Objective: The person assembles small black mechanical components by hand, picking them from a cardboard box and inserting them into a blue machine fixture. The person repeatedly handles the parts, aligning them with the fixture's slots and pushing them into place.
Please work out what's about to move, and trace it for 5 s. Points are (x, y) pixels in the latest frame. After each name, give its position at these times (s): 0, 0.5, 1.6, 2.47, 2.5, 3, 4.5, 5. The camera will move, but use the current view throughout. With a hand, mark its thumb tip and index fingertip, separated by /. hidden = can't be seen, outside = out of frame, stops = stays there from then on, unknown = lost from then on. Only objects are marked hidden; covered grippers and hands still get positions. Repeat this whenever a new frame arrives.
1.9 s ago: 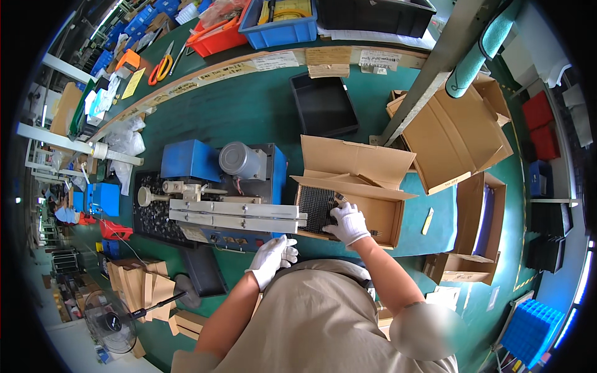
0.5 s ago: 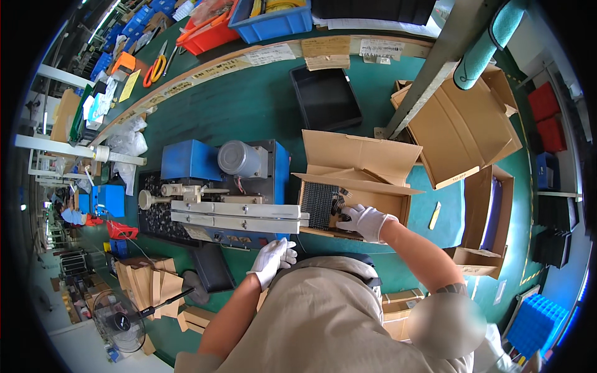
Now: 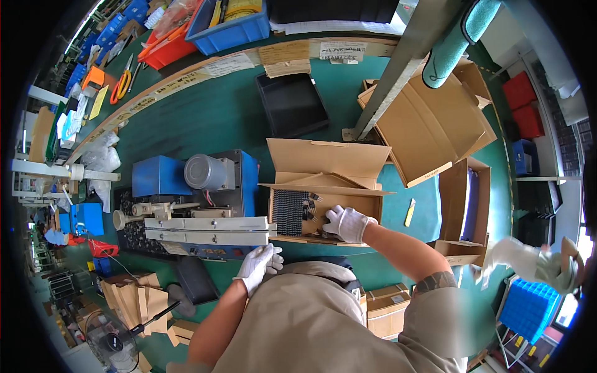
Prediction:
handful of small black components: (329, 222) (344, 217) (317, 211) (315, 219) (314, 220) (303, 240) (296, 248) (291, 247)
left hand: (270, 245)/(279, 251) (297, 232)/(304, 240) (313, 202)/(322, 201) (305, 200)/(312, 208) (305, 201)/(312, 209) (287, 212)/(302, 214) (294, 224)/(308, 228) (287, 225)/(303, 232)
right hand: (336, 229)/(330, 228) (342, 233)/(343, 220) (324, 222)/(322, 210) (329, 230)/(328, 223) (327, 231)/(326, 224) (313, 237)/(311, 230) (294, 244)/(298, 233) (296, 236)/(299, 233)

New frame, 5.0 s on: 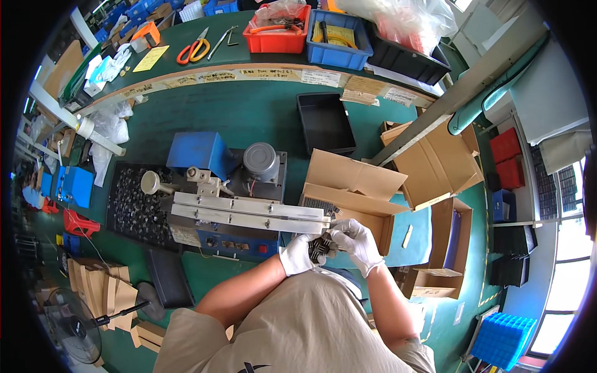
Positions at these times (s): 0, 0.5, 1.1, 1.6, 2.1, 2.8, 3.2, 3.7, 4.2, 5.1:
left hand: (320, 227)/(332, 235) (319, 224)/(331, 232) (317, 220)/(332, 227) (323, 222)/(333, 227) (325, 245)/(331, 233) (319, 221)/(332, 231) (325, 229)/(331, 237) (326, 232)/(334, 234) (319, 219)/(333, 229) (328, 236)/(333, 233)
right hand: (334, 234)/(335, 233) (330, 226)/(332, 219) (332, 248)/(330, 238) (343, 229)/(336, 212) (336, 227)/(329, 214) (332, 243)/(335, 235) (338, 235)/(337, 229) (331, 229)/(326, 214) (329, 243)/(327, 233) (329, 226)/(335, 211)

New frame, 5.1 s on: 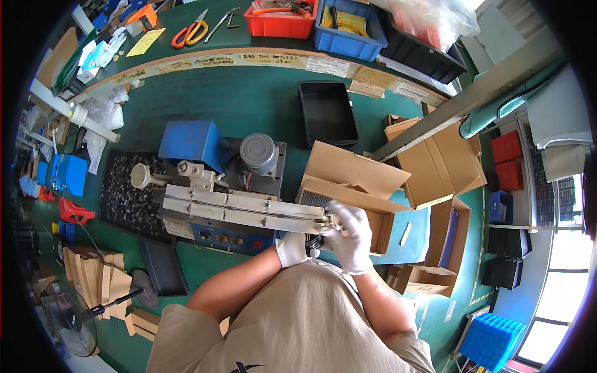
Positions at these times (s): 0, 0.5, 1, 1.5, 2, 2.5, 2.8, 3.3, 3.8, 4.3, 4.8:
left hand: (326, 234)/(332, 230) (317, 218)/(331, 226) (319, 220)/(331, 225) (315, 217)/(329, 227) (318, 220)/(333, 230) (322, 239)/(332, 231) (314, 219)/(331, 225) (316, 219)/(331, 227) (320, 218)/(332, 225) (320, 228)/(329, 230) (321, 221)/(330, 231)
right hand: (328, 224)/(335, 209) (333, 238)/(333, 228) (339, 226)/(337, 219) (329, 237)/(330, 226) (339, 228)/(339, 220) (328, 232)/(333, 222) (324, 249)/(324, 235) (338, 237)/(339, 232) (340, 225)/(340, 220) (328, 226)/(329, 216) (328, 238)/(332, 230)

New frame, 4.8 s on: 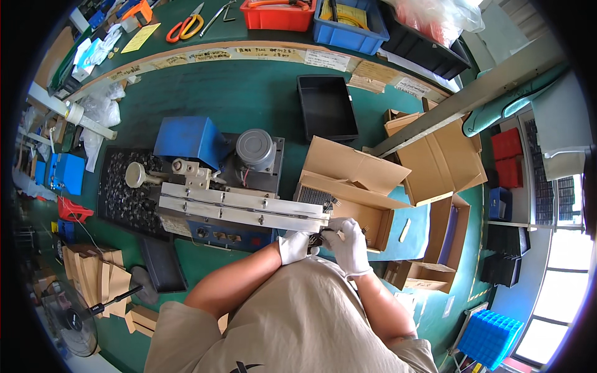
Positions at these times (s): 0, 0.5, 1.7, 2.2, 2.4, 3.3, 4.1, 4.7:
right hand: (326, 235)/(331, 227) (330, 224)/(328, 215) (334, 221)/(336, 208) (327, 235)/(329, 229) (332, 231)/(333, 225) (334, 223)/(338, 214) (338, 224)/(335, 218) (337, 219)/(336, 207)

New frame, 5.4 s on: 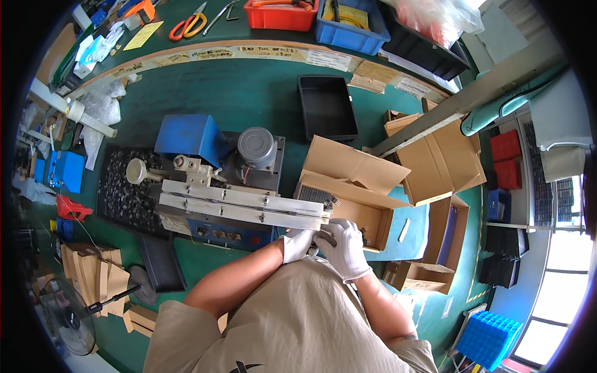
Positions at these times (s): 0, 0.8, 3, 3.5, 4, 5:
handful of small black components: hidden hidden hidden (328, 203) (325, 208) (321, 216)
left hand: (324, 220)/(333, 233) (322, 217)/(334, 229) (313, 217)/(327, 221) (313, 211)/(330, 218) (312, 212)/(325, 217) (295, 229)/(303, 235)
right hand: (322, 240)/(324, 231) (337, 222)/(335, 215) (328, 245)/(324, 231) (338, 227)/(337, 219) (328, 223)/(333, 210) (323, 235)/(337, 204)

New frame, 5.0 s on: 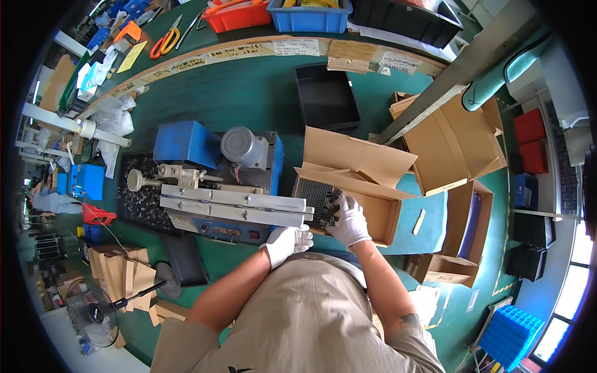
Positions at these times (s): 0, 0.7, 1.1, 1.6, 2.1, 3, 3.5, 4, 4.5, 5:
handful of small black components: (329, 208) (326, 206) (325, 208) (327, 212) (324, 213) (323, 212) (327, 217) (336, 218) (363, 210) (341, 215)
left hand: (298, 222)/(307, 229) (292, 226)/(302, 236) (289, 227)/(299, 238) (287, 229)/(298, 240) (286, 230)/(296, 240) (285, 233)/(295, 243) (283, 235)/(293, 245) (290, 231)/(301, 242) (328, 204)/(340, 213) (336, 198)/(346, 204)
right hand: (329, 228)/(343, 195) (326, 210)/(333, 190) (325, 220)/(332, 193) (331, 226)/(331, 193) (332, 227)/(329, 195) (321, 225)/(329, 193) (326, 224)/(328, 205) (339, 221)/(339, 217) (359, 205)/(363, 205) (360, 221)/(368, 210)

